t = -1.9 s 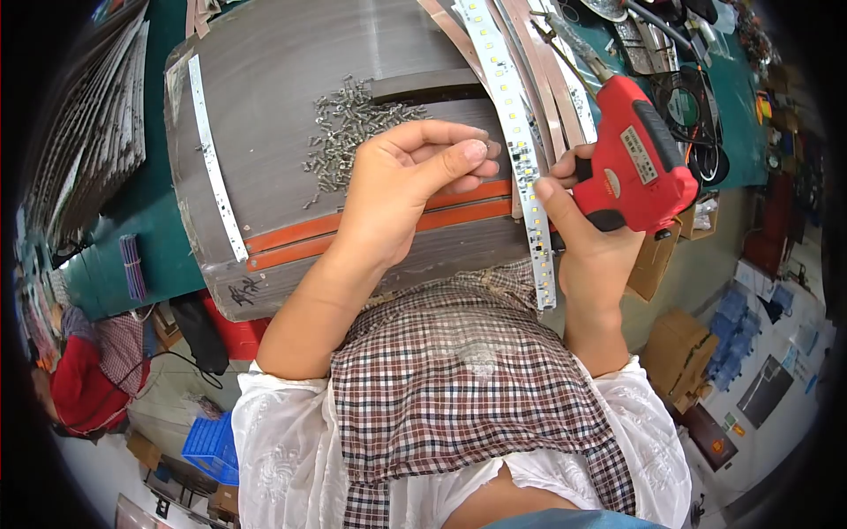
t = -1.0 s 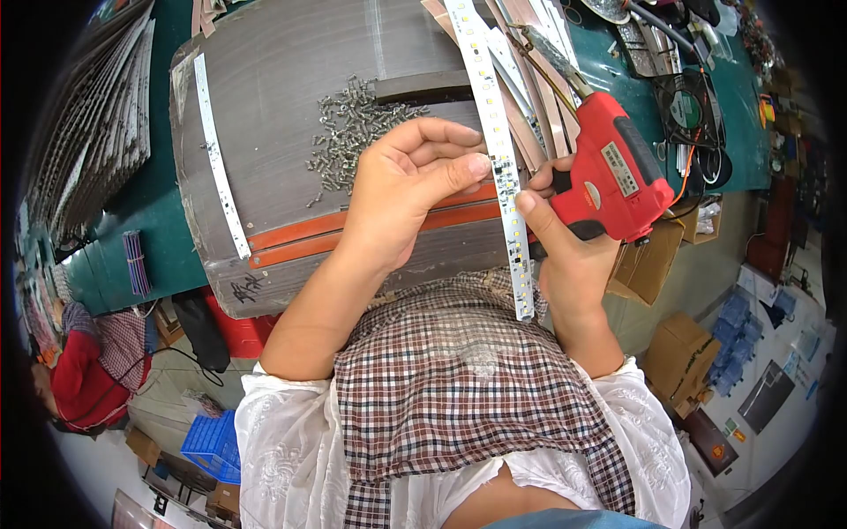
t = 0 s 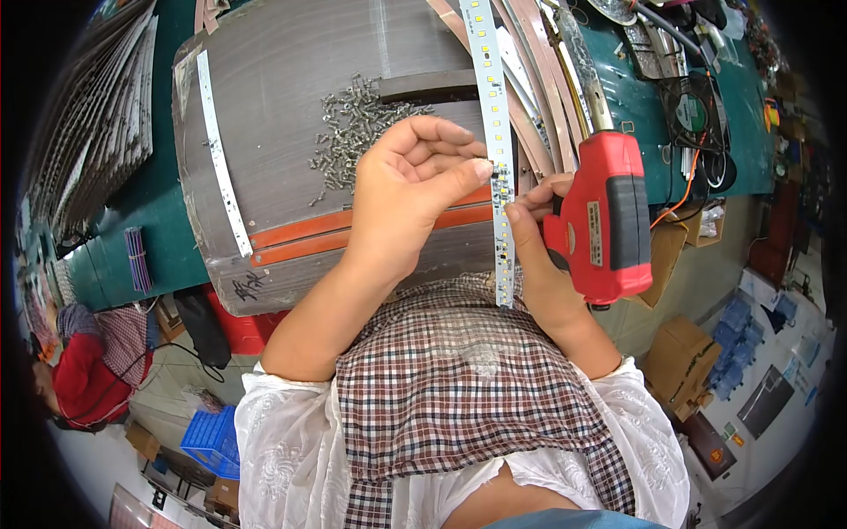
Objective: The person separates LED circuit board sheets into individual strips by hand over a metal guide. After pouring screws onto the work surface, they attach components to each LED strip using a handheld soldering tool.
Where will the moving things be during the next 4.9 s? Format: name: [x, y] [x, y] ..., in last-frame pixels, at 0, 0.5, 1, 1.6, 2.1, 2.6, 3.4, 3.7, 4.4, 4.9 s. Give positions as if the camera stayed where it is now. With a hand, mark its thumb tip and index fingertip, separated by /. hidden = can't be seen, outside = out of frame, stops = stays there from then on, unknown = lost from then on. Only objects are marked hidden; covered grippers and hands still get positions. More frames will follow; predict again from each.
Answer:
red soldering gun: [609, 205] [593, 217] [573, 200] [562, 261] [559, 257] [557, 258] [556, 260] [552, 258] [610, 123] [625, 109]
white LED strip: [500, 159] [492, 164] [466, 151] stops
white LED strip with copper back: hidden hidden [591, 123] [591, 123] [591, 123] [591, 123] [591, 123] [591, 123] [591, 123] [587, 106]
left hand: [482, 165]/[465, 135] [479, 172]/[476, 146] [455, 149]/[442, 123] [448, 150]/[450, 136] [447, 150]/[451, 136] [448, 151]/[452, 137] [447, 151]/[452, 139] [447, 152]/[452, 138] [444, 153]/[452, 137] [459, 171]/[459, 130]
right hand: [506, 215]/[533, 189] [502, 218]/[527, 201] [506, 214]/[537, 192] [524, 287]/[531, 271] [519, 283]/[527, 267] [520, 283]/[527, 269] [522, 281]/[527, 271] [521, 280]/[529, 268] [571, 158]/[612, 134] [585, 144]/[618, 122]

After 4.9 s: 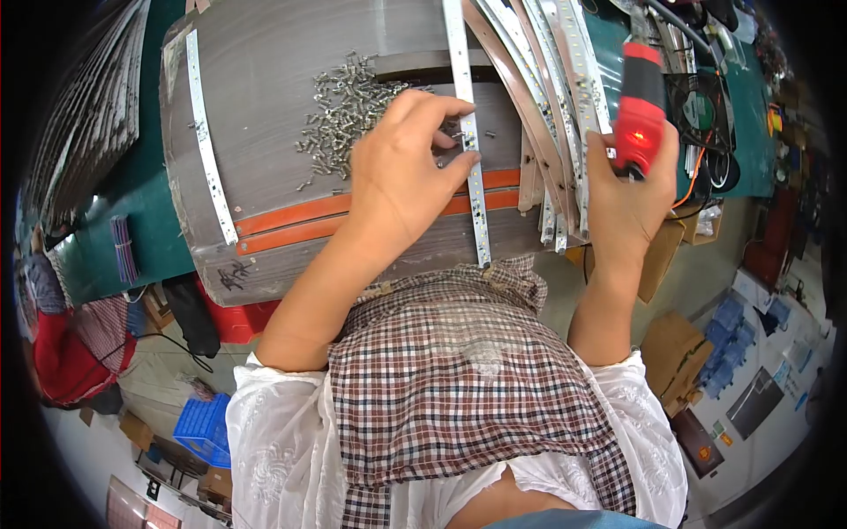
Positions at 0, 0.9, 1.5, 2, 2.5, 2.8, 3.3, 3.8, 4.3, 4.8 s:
red soldering gun: [641, 101] [698, 200] [658, 188] [604, 185] [602, 190] [601, 192] [601, 195] [570, 208] [595, 247] [571, 256]
white LED strip: [468, 130] [209, 129] stops
white LED strip with copper back: [598, 95] [596, 118] [545, 136] [487, 140] [484, 143] [483, 143] [479, 143] [471, 144] [463, 133] [466, 133]
left hand: [461, 156]/[464, 112] [226, 119]/[210, 100] [298, 86]/[294, 85] [443, 131]/[453, 120] [452, 140]/[459, 128] [453, 142]/[455, 126] [457, 142]/[456, 126] [457, 137]/[457, 127] [442, 130]/[431, 110] [447, 135]/[448, 113]
right hand: [597, 134]/[632, 113] [597, 204]/[646, 173] [553, 213]/[591, 173] [506, 215]/[544, 169] [502, 221]/[539, 176] [504, 223]/[538, 178] [496, 232]/[534, 188] [488, 225]/[520, 195] [529, 266]/[545, 243] [523, 281]/[530, 263]

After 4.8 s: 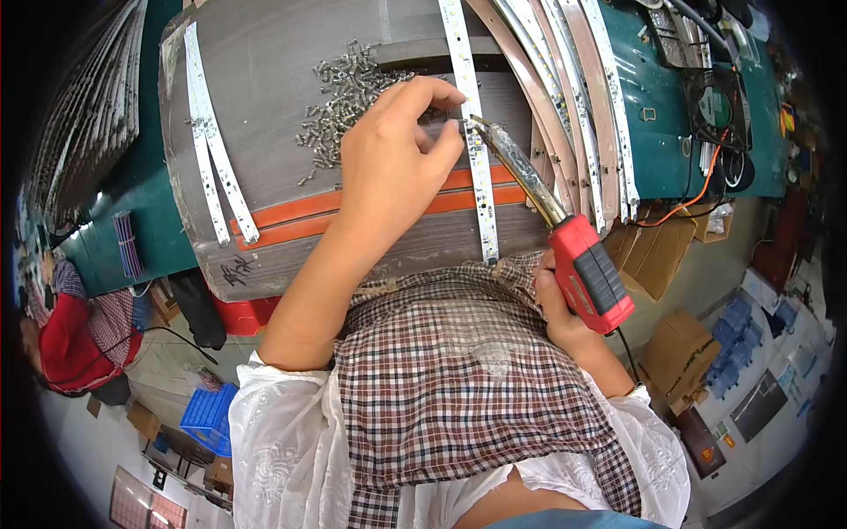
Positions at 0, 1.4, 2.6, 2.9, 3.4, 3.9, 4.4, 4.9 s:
red soldering gun: [581, 255] [573, 255] [650, 272] [682, 164] [624, 70] [631, 66] [690, 97] [648, 134]
white LED strip with copper back: [472, 124] [469, 124] [472, 129] [476, 128] [422, 116] [218, 147] [231, 132] [231, 132]
white LED strip: hidden hidden hidden hidden hidden hidden [624, 102] [561, 135]
left hand: [451, 127]/[452, 104] [450, 124]/[460, 106] [453, 127]/[460, 111] [465, 136]/[464, 107] [429, 126]/[415, 71] [214, 139]/[198, 100] [298, 188]/[282, 178] [399, 162]/[392, 148]
right hand: [530, 280]/[538, 261] [530, 273]/[539, 261] [584, 263]/[587, 257] [617, 173]/[662, 161] [593, 108]/[640, 88] [604, 109]/[642, 87] [622, 133]/[654, 103] [540, 173]/[580, 143]

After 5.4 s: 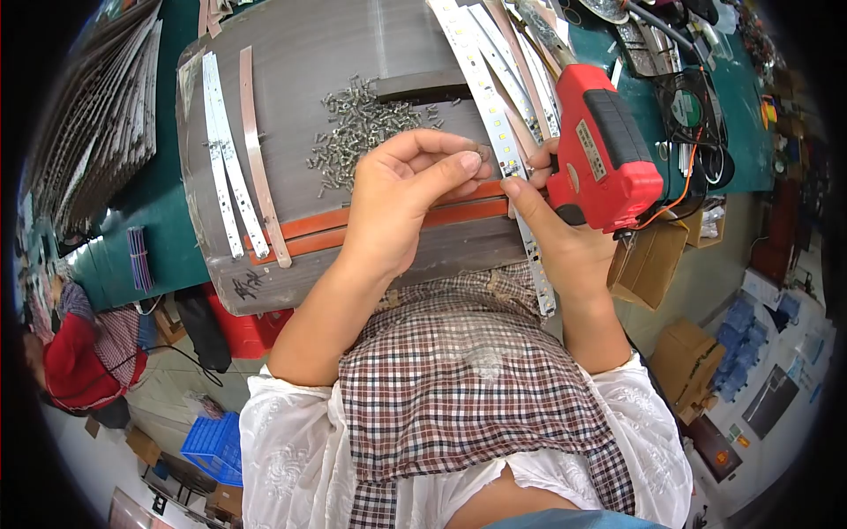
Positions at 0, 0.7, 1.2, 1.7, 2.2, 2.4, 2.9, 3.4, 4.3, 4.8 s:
red soldering gun: [597, 143] [583, 159] [586, 174] [584, 194] [591, 209] [590, 214] [546, 225] [616, 254] [553, 251] [550, 252]
white LED strip: [508, 159] [502, 165] [505, 172] [505, 175] [503, 178] [502, 180] [491, 176] [457, 149] stops
left hand: [468, 156]/[466, 144] [480, 171]/[473, 151] [482, 170]/[478, 155] [483, 176]/[478, 158] [481, 184]/[474, 166] [481, 187]/[474, 171] [480, 180]/[474, 157] [440, 151]/[427, 127] [439, 152]/[445, 136] unknown
right hand: [507, 185]/[540, 147] [500, 192]/[537, 158] [498, 198]/[538, 163] [494, 206]/[536, 169] [492, 215]/[531, 176] [492, 218]/[529, 180] [489, 226]/[522, 188] [533, 275]/[546, 251] [523, 271]/[536, 258] [519, 270]/[535, 259]

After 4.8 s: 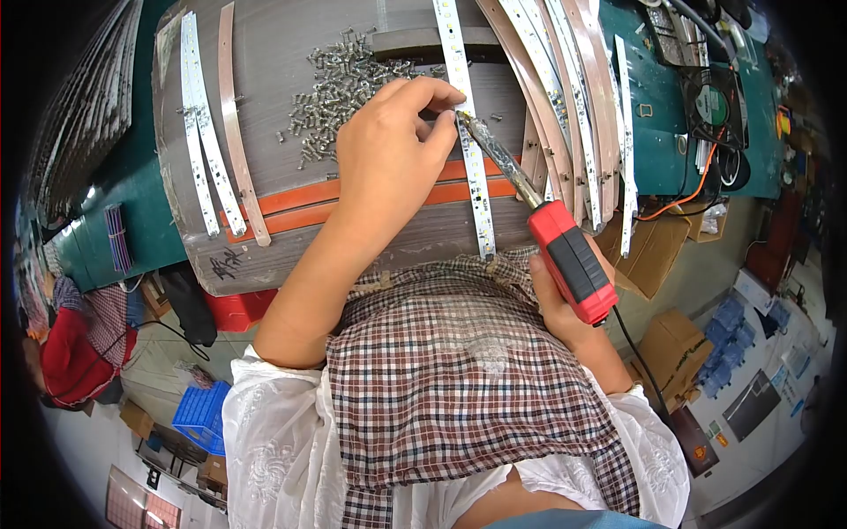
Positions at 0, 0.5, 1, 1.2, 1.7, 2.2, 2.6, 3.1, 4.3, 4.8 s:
red soldering gun: [562, 243] [735, 300] [670, 135] [690, 141] [720, 247] [677, 221] [660, 208] [651, 194] [617, 174] [608, 180]
white LED strip: [467, 115] [468, 115] [469, 113] [455, 104] [207, 120] stops
white LED strip: [627, 139] [627, 139] [627, 139] [641, 126] [653, 190] [553, 188] [533, 183] [539, 163] [510, 148] [506, 141]
right hand: [527, 259]/[546, 250] [687, 268]/[699, 258] [630, 160]/[672, 150] [635, 158]/[677, 149] [611, 244]/[676, 211] [548, 241]/[611, 192] [534, 233]/[593, 179] [525, 224]/[580, 174] [501, 206]/[546, 160] [487, 206]/[529, 162]

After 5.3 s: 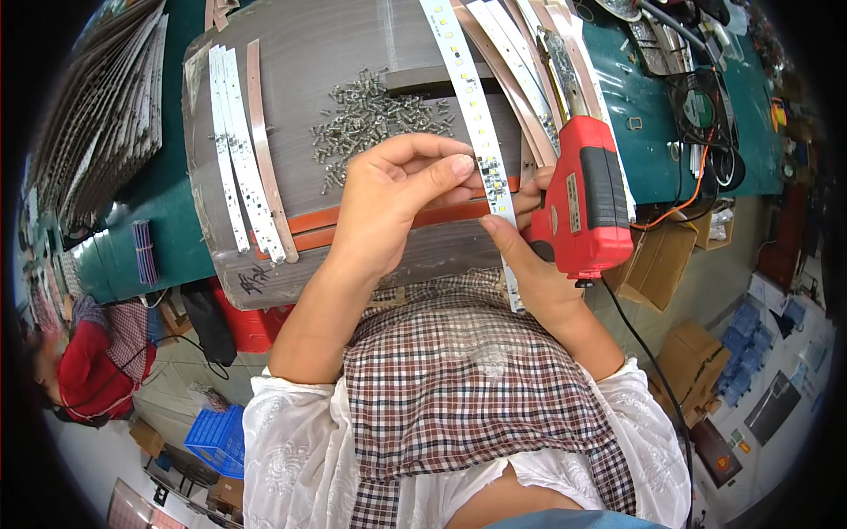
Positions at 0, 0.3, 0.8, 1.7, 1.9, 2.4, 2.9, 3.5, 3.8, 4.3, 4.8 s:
red soldering gun: [586, 189] [585, 193] [578, 201] [584, 252] [566, 252] [558, 247] [557, 244] [578, 254] [717, 243] [617, 97] [630, 97]
white LED strip: [490, 159] [491, 162] [489, 164] [461, 137] [462, 136] [461, 131] [461, 130] [463, 132] [463, 132] [459, 123] [329, 119]
left hand: [461, 160]/[464, 147] [465, 160]/[460, 138] [467, 161]/[467, 144] [439, 133]/[432, 116] [442, 134]/[438, 118] [440, 135]/[441, 118] [440, 133]/[446, 116] [442, 133]/[447, 118] [441, 133]/[444, 118] [468, 154]/[455, 116] [328, 140]/[315, 87]
right hand: [484, 222]/[517, 184] [480, 227]/[516, 183] [476, 231]/[515, 188] [529, 281]/[538, 266] [522, 280]/[530, 263] [517, 274]/[525, 258] [517, 271]/[525, 254] [532, 277]/[538, 263] [657, 222]/[662, 215] [594, 133]/[628, 107] [613, 139]/[635, 109]

